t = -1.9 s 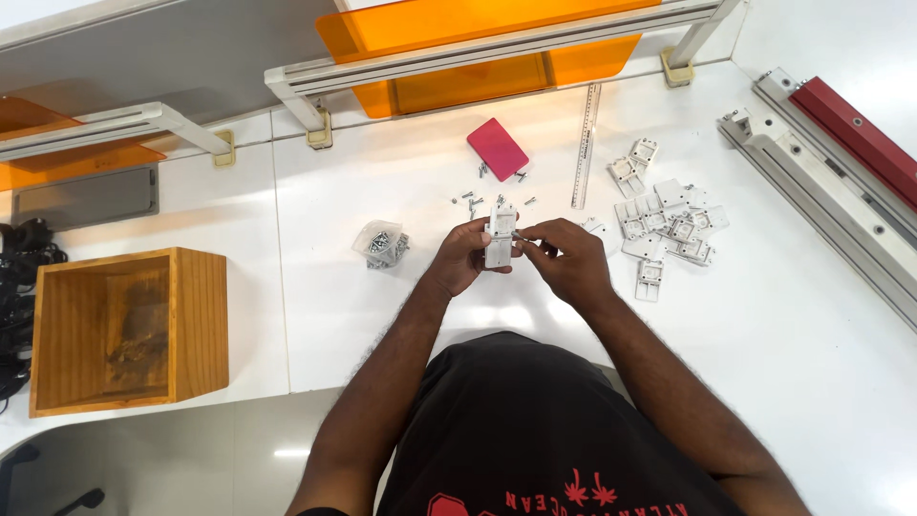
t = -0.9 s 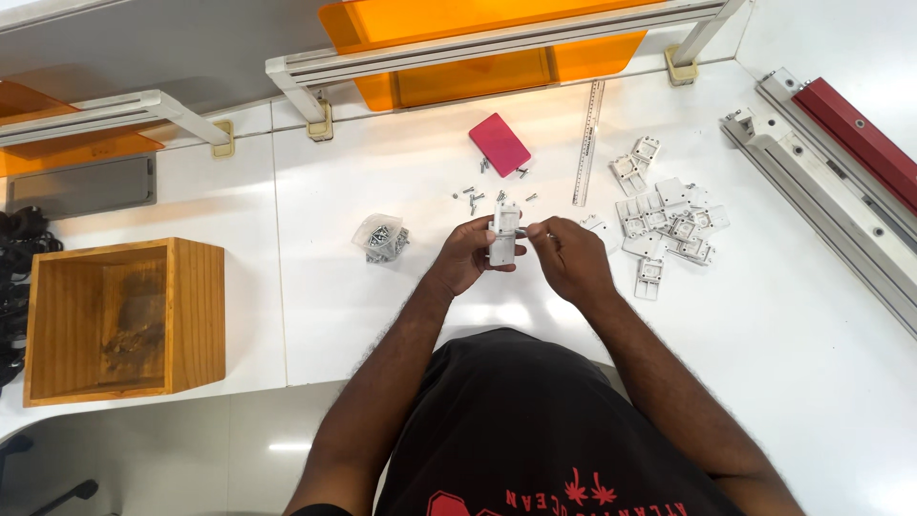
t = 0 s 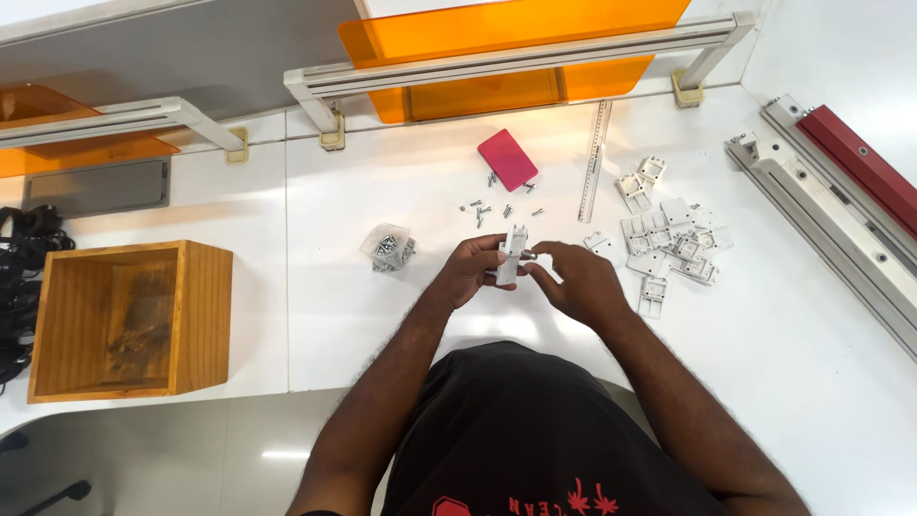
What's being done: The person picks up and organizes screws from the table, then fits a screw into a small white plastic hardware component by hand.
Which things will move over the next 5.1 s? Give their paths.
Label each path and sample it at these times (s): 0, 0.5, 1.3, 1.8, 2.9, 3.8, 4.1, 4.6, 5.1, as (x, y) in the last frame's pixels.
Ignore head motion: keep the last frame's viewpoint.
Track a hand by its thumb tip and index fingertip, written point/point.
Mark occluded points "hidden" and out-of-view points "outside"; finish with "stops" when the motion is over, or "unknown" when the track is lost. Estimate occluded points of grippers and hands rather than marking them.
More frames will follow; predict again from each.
white plastic bracket: (512, 255) (511, 259) (512, 256) (519, 251) (532, 256) (520, 245) (502, 231) (510, 234) (500, 234)
small metal screw: (529, 255) (527, 256) (528, 253) (532, 249) hidden hidden hidden hidden (508, 232)
left hand: (502, 254)/(519, 238) (503, 258)/(519, 238) (504, 256)/(519, 236) (515, 262)/(524, 230) (524, 273)/(533, 235) (516, 252)/(522, 231) (491, 218)/(504, 226) (508, 243)/(513, 224) (498, 235)/(500, 219)
right hand: (532, 266)/(539, 254) (531, 265)/(538, 254) (532, 265)/(541, 255) (542, 251)/(544, 259) (545, 249)/(547, 269) (531, 233)/(529, 259) (520, 229)/(526, 241) (522, 230)/(523, 248) (517, 227)/(513, 241)

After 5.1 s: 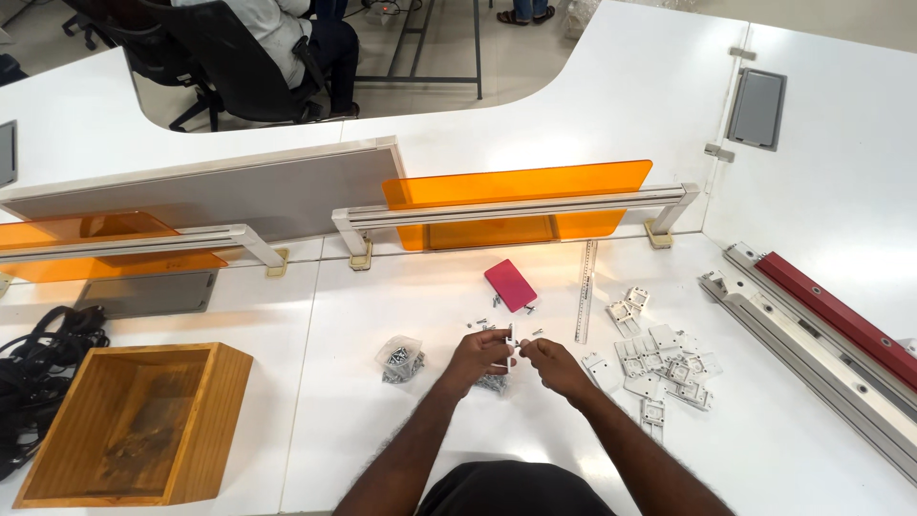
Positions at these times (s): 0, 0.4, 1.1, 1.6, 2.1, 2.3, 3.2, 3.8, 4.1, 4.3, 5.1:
white plastic bracket: (510, 348) (501, 349) (478, 324) (488, 324) (490, 332) (490, 334) (491, 341) (491, 336) (488, 334) (490, 336) (494, 351)
small metal screw: (517, 347) (508, 345) (491, 318) (497, 323) (497, 328) (497, 332) (497, 338) (498, 333) (498, 329) (499, 333) hidden
left hand: (508, 348)/(510, 335) (501, 346)/(506, 337) (473, 319)/(482, 311) (480, 320)/(491, 313) (485, 327)/(494, 317) (485, 329)/(496, 323) (484, 332)/(498, 333) (483, 330)/(496, 329) (481, 328)/(493, 326) (483, 329)/(494, 327) (488, 334)/(502, 343)
right hand: (525, 342)/(522, 355) (518, 343)/(516, 358) (521, 329)/(514, 321) (503, 327)/(501, 320) (502, 332)/(500, 325) (504, 335)/(503, 327) (504, 341)/(504, 333) (501, 329)/(501, 326) (502, 331)/(503, 325) (501, 322)/(506, 337) (502, 345)/(513, 340)

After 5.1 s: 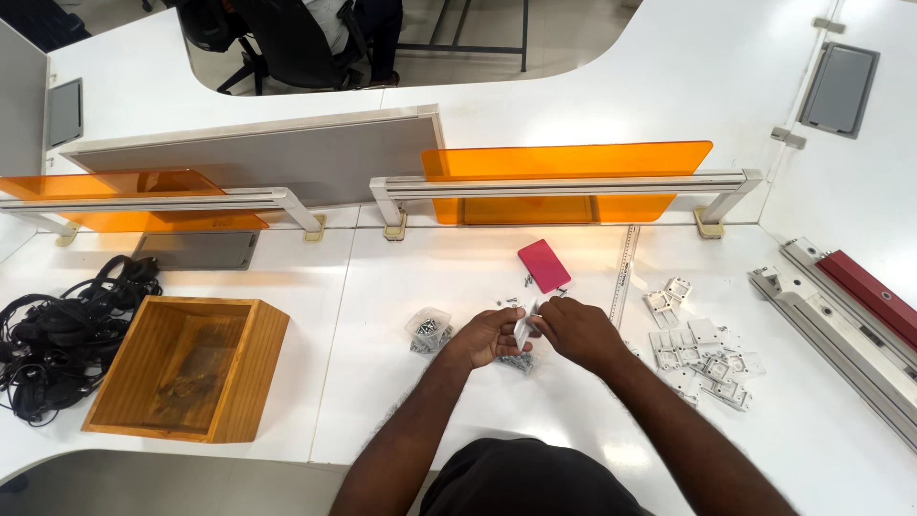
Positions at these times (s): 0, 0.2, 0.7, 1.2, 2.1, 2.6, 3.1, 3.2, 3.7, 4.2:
white plastic bracket: (524, 327) (528, 329) (533, 315) (537, 309) (530, 348) (533, 333) (532, 335) (531, 332) (551, 349) (544, 356)
left hand: (520, 310)/(533, 320) (524, 311)/(534, 317) (529, 314)/(533, 307) (543, 330)/(544, 301) (532, 326)/(534, 340) (538, 340)/(533, 329) (537, 355)/(534, 319) (538, 352)/(533, 321) (554, 370)/(560, 332) (557, 361)/(541, 346)
right hand: (534, 322)/(546, 317) (538, 317)/(550, 321) (545, 305)/(548, 326) (552, 314)/(555, 339) (547, 338)/(553, 338) (550, 329)/(549, 352) (549, 341)/(546, 365) (548, 344)/(543, 364) (559, 358)/(556, 374) (584, 361)/(572, 382)

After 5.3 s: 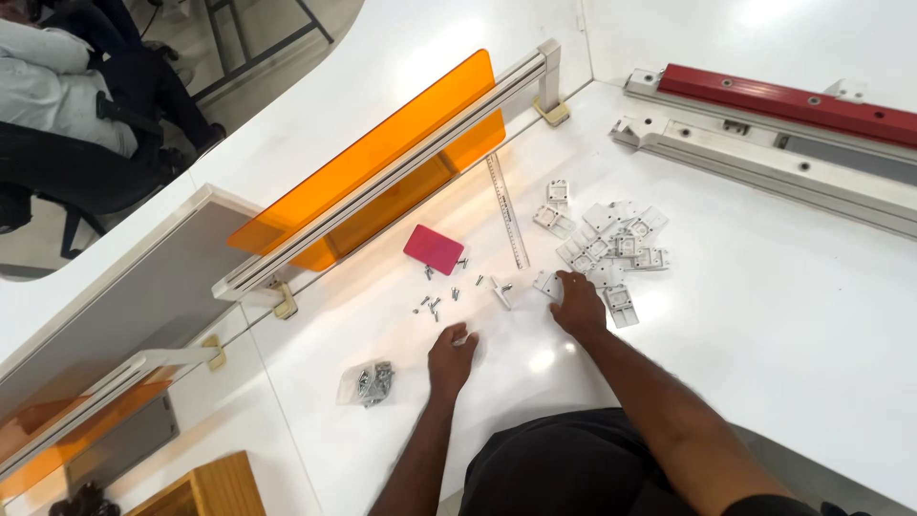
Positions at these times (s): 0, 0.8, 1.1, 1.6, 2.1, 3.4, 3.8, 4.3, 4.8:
white plastic bracket: (549, 285) (549, 285) (557, 287) (453, 384) (394, 413) (421, 364) (426, 363) (431, 364) (434, 366)
small metal screw: hidden hidden hidden hidden hidden (428, 361) (424, 374) (422, 382) (422, 387)
left hand: (474, 336)/(461, 325) (475, 370)/(466, 359) (454, 384)/(449, 374) (438, 371)/(448, 366) (382, 404)/(389, 396) (384, 366)/(412, 346) (390, 367)/(416, 345) (400, 369)/(418, 347) (404, 371)/(421, 348)
right hand: (551, 308)/(560, 274) (558, 322)/(559, 285) (555, 317)/(565, 281) (452, 404)/(452, 376) (450, 316)/(447, 300) (436, 369)/(436, 358) (429, 383)/(428, 368) (427, 389)/(425, 373) (430, 394)/(422, 382)

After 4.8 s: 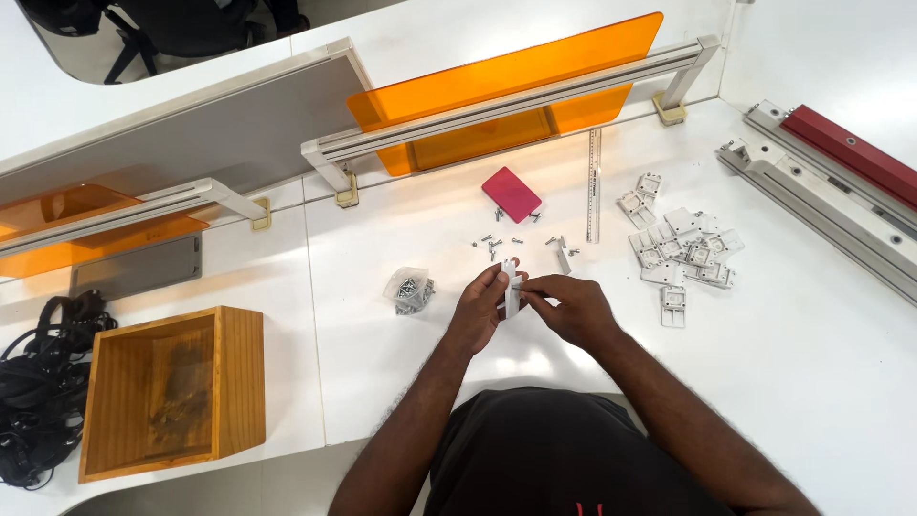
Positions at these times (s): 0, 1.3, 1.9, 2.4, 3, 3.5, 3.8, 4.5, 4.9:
white plastic bracket: (510, 288) (514, 289) (492, 293) (508, 284) (514, 285) (515, 286) (516, 284) (513, 285) (503, 284)
small metal screw: (520, 290) (523, 288) (525, 293) (542, 279) (529, 290) (528, 296) hidden hidden hidden
left hand: (500, 273)/(515, 263) (503, 273)/(522, 264) (482, 267)/(502, 273) (518, 301)/(510, 266) (520, 306)/(517, 265) (519, 302)/(517, 265) (517, 295)/(515, 265) (514, 296)/(514, 267) (502, 292)/(501, 267)
right hand: (525, 298)/(522, 285) (529, 295)/(527, 281) (537, 299)/(531, 289) (547, 287)/(551, 274) (534, 299)/(531, 285) (531, 303)/(534, 295) (527, 297)/(544, 298) (527, 296)/(541, 299) (518, 303)/(527, 294)

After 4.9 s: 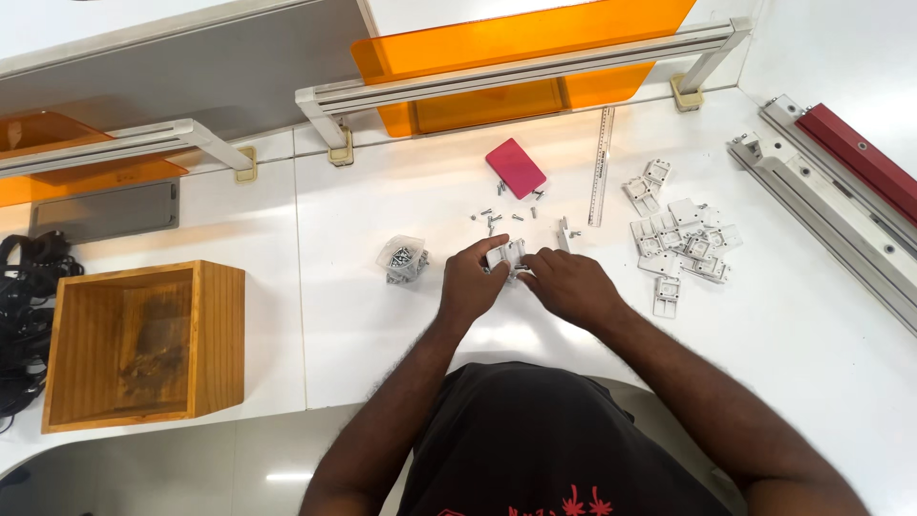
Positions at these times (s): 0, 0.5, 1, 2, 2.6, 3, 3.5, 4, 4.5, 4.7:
white plastic bracket: (507, 257) (524, 246) (500, 262) (492, 266) (506, 252) (502, 247) (507, 255) (499, 246) (498, 257) (508, 252)
left hand: (506, 265)/(506, 238) (515, 269)/(526, 243) (498, 270)/(494, 245) (492, 271)/(491, 252) (508, 263)/(501, 240) (498, 266)/(491, 241) (499, 264)/(497, 244) (489, 258)/(485, 237) (490, 262)/(488, 244) (499, 263)/(502, 243)
right hand: (522, 277)/(532, 268) (529, 254)/(532, 276) (510, 278)/(524, 277) (509, 280)/(522, 277) (518, 256)/(518, 276) (517, 246)/(523, 270) (515, 260)/(527, 270) (512, 259)/(519, 261) (511, 271)/(524, 272) (517, 257)/(522, 275)

